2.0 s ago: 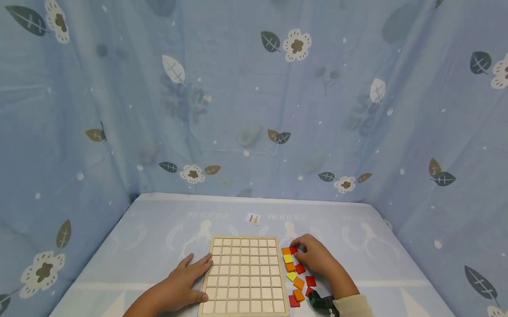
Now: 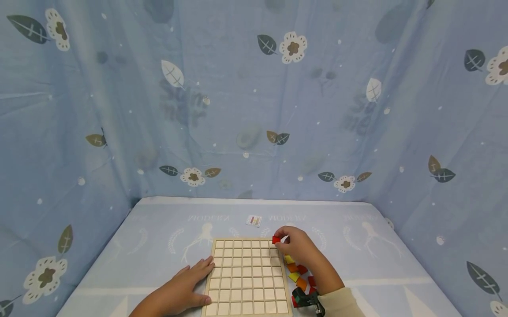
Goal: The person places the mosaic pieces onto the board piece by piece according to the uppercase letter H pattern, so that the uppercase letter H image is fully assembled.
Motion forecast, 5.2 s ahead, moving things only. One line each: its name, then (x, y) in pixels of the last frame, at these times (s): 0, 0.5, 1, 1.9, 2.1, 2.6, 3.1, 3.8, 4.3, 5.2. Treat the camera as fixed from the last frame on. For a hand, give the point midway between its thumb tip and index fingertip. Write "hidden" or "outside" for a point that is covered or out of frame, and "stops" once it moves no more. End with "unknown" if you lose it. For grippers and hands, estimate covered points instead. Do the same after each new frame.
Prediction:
red square tile: (276, 240) (259, 242) (242, 243) (237, 252) stops
right hand: (271, 243) (254, 244) (238, 248) (233, 255) (233, 254) (233, 254) (233, 250) (268, 247) (286, 249) (298, 268)

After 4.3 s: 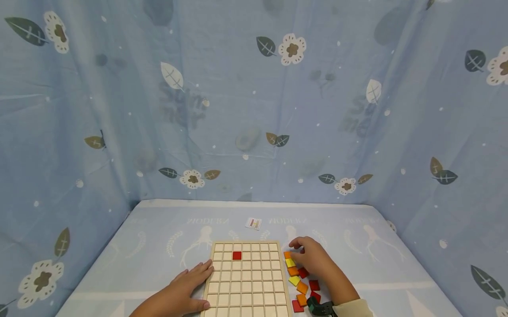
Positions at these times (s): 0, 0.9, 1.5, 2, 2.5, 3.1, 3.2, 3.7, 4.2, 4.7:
red square tile: (302, 273) (302, 273) (302, 273) (302, 269) (294, 258) (269, 256) (263, 257) (243, 256) (238, 261) (237, 263)
right hand: (286, 252) (298, 272) (297, 276) (296, 273) (288, 261) (263, 258) (257, 259) (238, 261) (231, 265) (230, 266)

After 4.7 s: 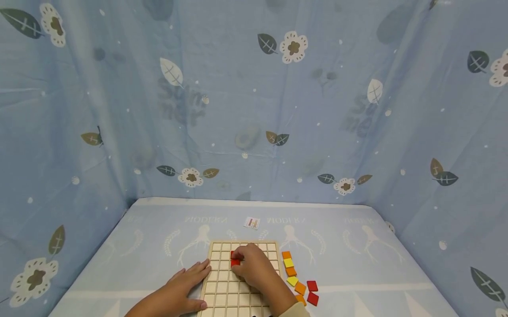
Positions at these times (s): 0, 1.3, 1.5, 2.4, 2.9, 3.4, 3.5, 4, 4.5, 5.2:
red square tile: (312, 285) (312, 285) (312, 285) (312, 285) (312, 285) (312, 285) (312, 285) (313, 285) (312, 283) (289, 269)
right hand: (228, 266) (230, 267) (230, 267) (267, 257) (292, 272) (308, 288) (309, 288) (311, 290) (310, 288) (284, 272)

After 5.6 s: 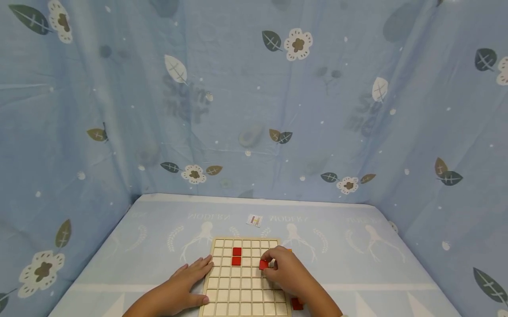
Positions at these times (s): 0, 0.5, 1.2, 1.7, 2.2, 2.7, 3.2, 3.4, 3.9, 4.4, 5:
red square tile: (264, 264) (241, 263) (234, 268) stops
right hand: (260, 269) (239, 266) (231, 271) (231, 274) (231, 274) (246, 266) (283, 263) (295, 271) (307, 292) (309, 293) (311, 291)

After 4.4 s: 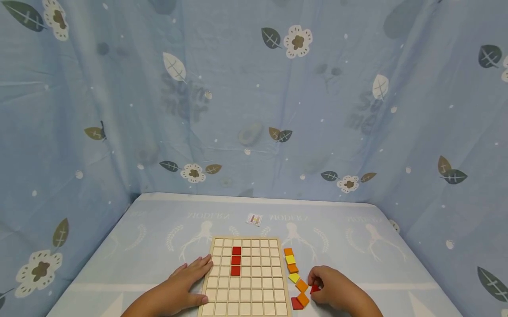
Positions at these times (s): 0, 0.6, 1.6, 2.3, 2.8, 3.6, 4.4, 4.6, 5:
red square tile: (315, 289) (315, 286) (252, 275) (234, 275) (233, 280) stops
right hand: (309, 293) (311, 291) (247, 280) (228, 279) (229, 285) (229, 286) (274, 276) (289, 281) (303, 297)

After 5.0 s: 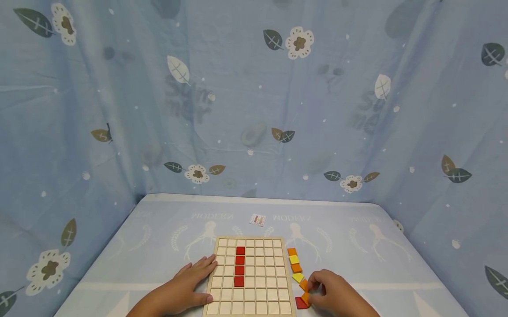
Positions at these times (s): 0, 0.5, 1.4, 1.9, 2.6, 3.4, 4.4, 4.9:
red square tile: (301, 303) (301, 303) (301, 303) (301, 303) (301, 303) (299, 301) (250, 283) (239, 287)
orange square tile: (306, 299) (306, 298) (300, 285) (278, 268) (306, 276) hidden (306, 277) (306, 277)
right hand: (306, 297) (300, 306) (290, 291) (270, 274) (299, 281) (297, 307) (247, 288) (235, 292)

